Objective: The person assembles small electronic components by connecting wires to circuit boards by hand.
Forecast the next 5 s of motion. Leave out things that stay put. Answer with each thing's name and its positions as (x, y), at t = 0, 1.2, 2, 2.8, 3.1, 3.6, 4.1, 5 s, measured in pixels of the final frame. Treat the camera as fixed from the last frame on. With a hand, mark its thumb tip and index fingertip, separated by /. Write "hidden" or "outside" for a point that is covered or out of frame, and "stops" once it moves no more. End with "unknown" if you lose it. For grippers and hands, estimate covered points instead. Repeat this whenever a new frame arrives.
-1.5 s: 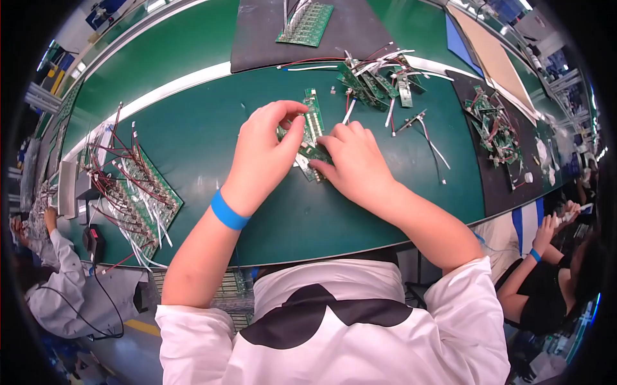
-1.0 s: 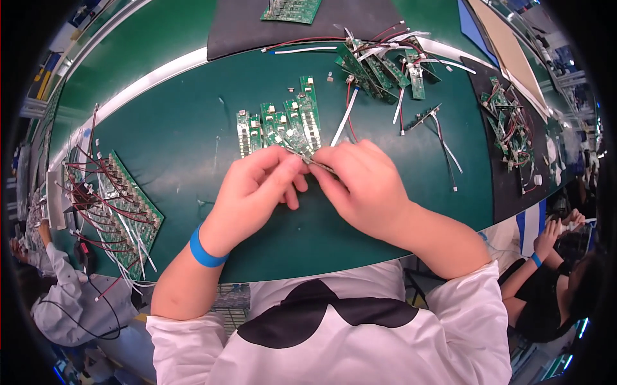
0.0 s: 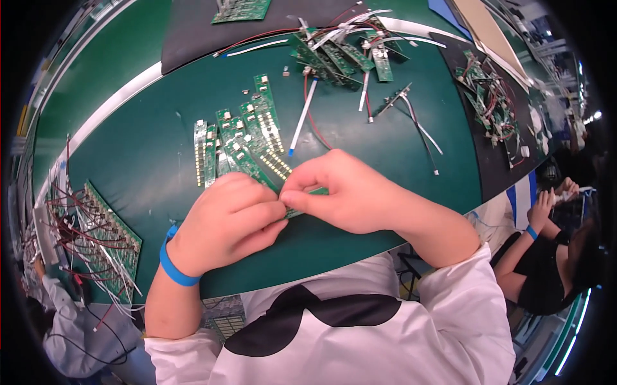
narrow green LED circuit board: (303, 201) (297, 190) (294, 181) (297, 188) (314, 235) (308, 223) (281, 185) (291, 187)
green circuit board with ribbon cable and red wire: (392, 100) (383, 105) (387, 141) (385, 145) (339, 190) (333, 202) (333, 178) (321, 162)
left hand: (280, 224)/(281, 210) (276, 211)/(284, 170) (274, 207)/(275, 165) (283, 219)/(284, 187) (303, 253)/(315, 222) (293, 234)/(306, 180) (266, 202)/(264, 159) (277, 201)/(283, 178)
right hand: (289, 195)/(289, 194) (408, 124)/(396, 115) (412, 107)/(411, 96) (413, 112)/(405, 103) (362, 135)/(359, 132) (332, 183)/(323, 176) (327, 144)/(326, 145) (331, 185)/(331, 179)

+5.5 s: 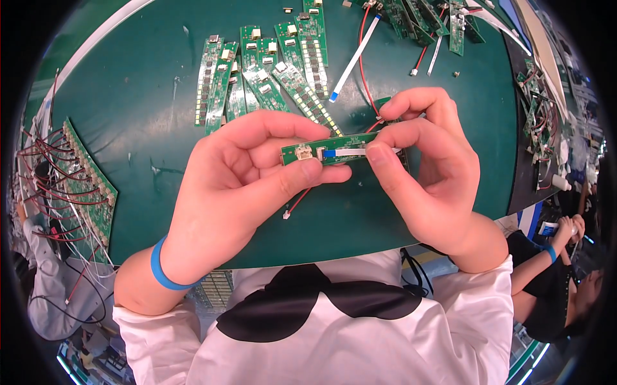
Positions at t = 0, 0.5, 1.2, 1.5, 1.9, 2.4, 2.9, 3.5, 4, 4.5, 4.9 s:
narrow green LED circuit board: (330, 149) (331, 152) (310, 148) (300, 141) (261, 116) (244, 106) (246, 108) (318, 166) (329, 180) (322, 165) (312, 152)
green circuit board with ribbon cable and red wire: (393, 130) (394, 134) (395, 137) (390, 152) (384, 170) (391, 167) (392, 163) (386, 165) (421, 108) (424, 100) (420, 94)
left hand: (312, 167)/(321, 132) (315, 173)/(328, 138) (311, 158)/(317, 139) (302, 152)/(311, 122) (262, 129)/(262, 96) (243, 119)/(237, 84) (244, 115)/(240, 83) (313, 197)/(326, 146) (332, 210)/(366, 133) (318, 183)/(354, 109) (302, 176)/(324, 114)
right hand: (378, 152)/(380, 147) (372, 154)/(374, 149) (367, 133)/(373, 127) (366, 145)/(350, 128) (373, 141)/(387, 135) (392, 127)/(386, 126) (438, 89)/(427, 63) (430, 110)/(394, 131) (371, 168)/(375, 150) (366, 167)/(361, 155) (343, 176)/(349, 168)

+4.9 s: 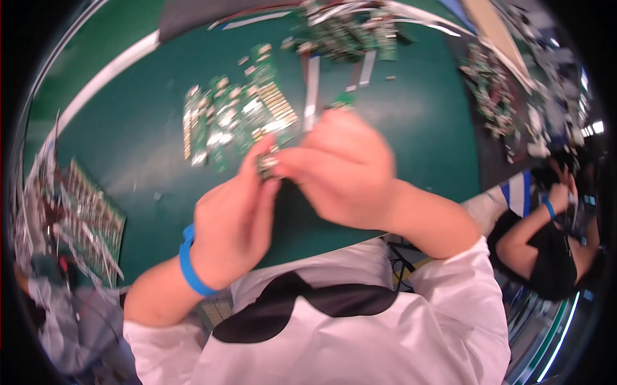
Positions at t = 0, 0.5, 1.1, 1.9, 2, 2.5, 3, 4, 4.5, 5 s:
narrow green LED circuit board: (267, 164) (489, 124) hidden hidden hidden hidden hidden hidden hidden hidden
green circuit board with ribbon cable and red wire: (342, 103) (475, 175) (479, 165) (485, 153) stops
narrow green LED circuit board: (233, 130) (233, 130) (233, 130) (247, 132) (250, 135) (285, 137) (302, 197) (266, 138) (267, 128) (276, 142)
green circuit board with ribbon cable and red wire: hidden (310, 60) (310, 60) (310, 60) (310, 60) (310, 60) (310, 60) (378, 88) (348, 150) (353, 169)
left hand: (266, 185)/(270, 135) (229, 147)/(229, 113) (234, 144)/(229, 125) (229, 131)/(227, 119) (229, 132)/(226, 121) (249, 139)/(250, 107) (270, 210)/(277, 203) (260, 165)/(253, 133) (251, 157)/(249, 128) (264, 171)/(265, 139)
right hand: (293, 177)/(293, 169) (509, 129)/(503, 129) (481, 97)/(494, 82) (252, 163)/(261, 156) (256, 160)/(265, 153) (285, 128)/(285, 140) (290, 188)/(300, 199) (434, 75)/(431, 73) (392, 91)/(389, 98) (328, 141)/(312, 124)

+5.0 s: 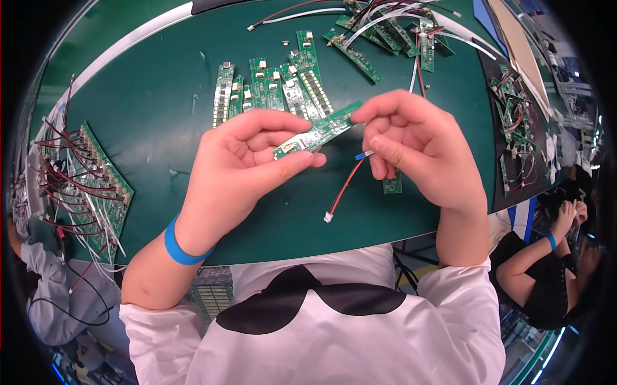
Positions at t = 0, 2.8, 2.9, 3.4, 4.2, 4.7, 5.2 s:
narrow green LED circuit board: (319, 131) (322, 151) (322, 151) (306, 152) (296, 143) (291, 133) (300, 139)
green circuit board with ribbon cable and red wire: (392, 171) hidden hidden hidden (352, 150) (355, 165) (351, 183)
left hand: (303, 158)/(308, 126) (309, 167)/(315, 139) (309, 167)/(315, 139) (316, 159)/(315, 137) (280, 156)/(287, 141) (278, 142)/(277, 125) (288, 150)/(290, 132)
right hand: (375, 139)/(361, 119) (344, 148)/(380, 123) (343, 149)/(380, 123) (331, 153)/(345, 135) (371, 119)/(376, 114) (415, 159)/(399, 168) (346, 163)/(347, 140)

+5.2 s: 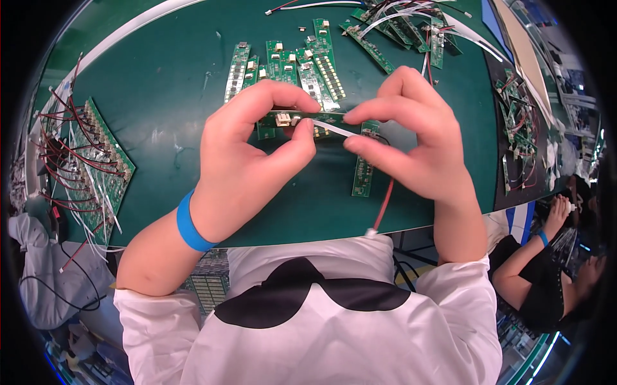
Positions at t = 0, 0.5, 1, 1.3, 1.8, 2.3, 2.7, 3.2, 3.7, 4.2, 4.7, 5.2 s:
narrow green LED circuit board: (313, 118) (313, 125) (342, 117) (341, 121) (337, 122) (335, 124) (329, 125) (325, 114) (308, 105) (288, 92) (301, 103) (316, 110)
green circuit board with ribbon cable and red wire: (364, 161) (364, 173) (365, 159) (368, 158) (374, 143) (375, 142) (372, 144) (372, 150) (342, 172) (348, 169) (332, 174) (365, 161)
left hand: (302, 126)/(306, 107) (313, 132)/(315, 113) (328, 141)/(337, 104) (332, 135)/(338, 105) (327, 138)/(335, 108) (326, 139)/(335, 111) (324, 137)/(329, 111) (307, 119)/(309, 95) (302, 114)/(317, 89) (289, 99)/(298, 77) (302, 113)/(314, 93) (320, 134)/(331, 112)
right hand: (358, 143)/(362, 120) (342, 142)/(351, 131) (359, 131)/(361, 123) (367, 128)/(367, 123) (355, 132)/(360, 125) (351, 133)/(355, 126) (346, 136)/(348, 127) (384, 111)/(375, 102) (368, 171)/(363, 153) (346, 168)/(347, 141) (338, 201)/(342, 186) (389, 116)/(364, 118)

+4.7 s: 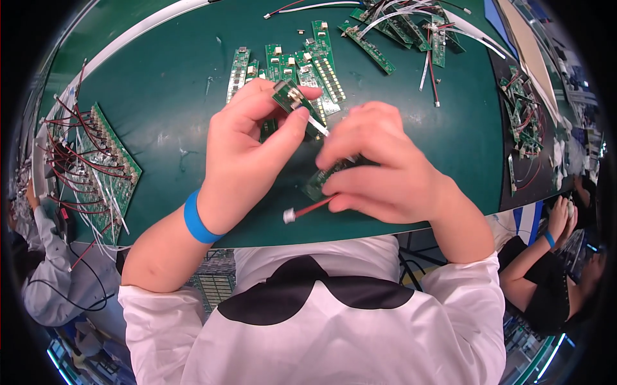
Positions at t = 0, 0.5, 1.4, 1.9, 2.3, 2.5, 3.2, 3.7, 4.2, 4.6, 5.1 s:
narrow green LED circuit board: (299, 107) (314, 113) (327, 121) (332, 128) (321, 109) (477, 61) hidden hidden hidden hidden hidden
green circuit board with ribbon cable and red wire: (330, 176) (360, 164) (362, 163) (357, 165) (421, 154) (446, 150) hidden hidden hidden hidden hidden
narrow green LED circuit board: (327, 72) (327, 72) (327, 72) (327, 72) (327, 72) (327, 72) (327, 72) (327, 72) (327, 72) (344, 77) (368, 88)
left hand: (300, 117)/(311, 96) (318, 137)/(329, 115) (322, 148)/(338, 89) (326, 153)/(345, 98) (321, 135)/(334, 90) (316, 128)/(332, 90) (274, 95)/(283, 82) (280, 84)/(285, 75) (272, 83)/(276, 69) (277, 103)/(276, 69) (312, 104)/(305, 80)
right hand: (335, 203)/(339, 188) (384, 118)/(359, 121) (360, 140)/(358, 125) (355, 140)/(356, 132) (350, 120)/(350, 109) (487, 89)/(472, 86) unknown

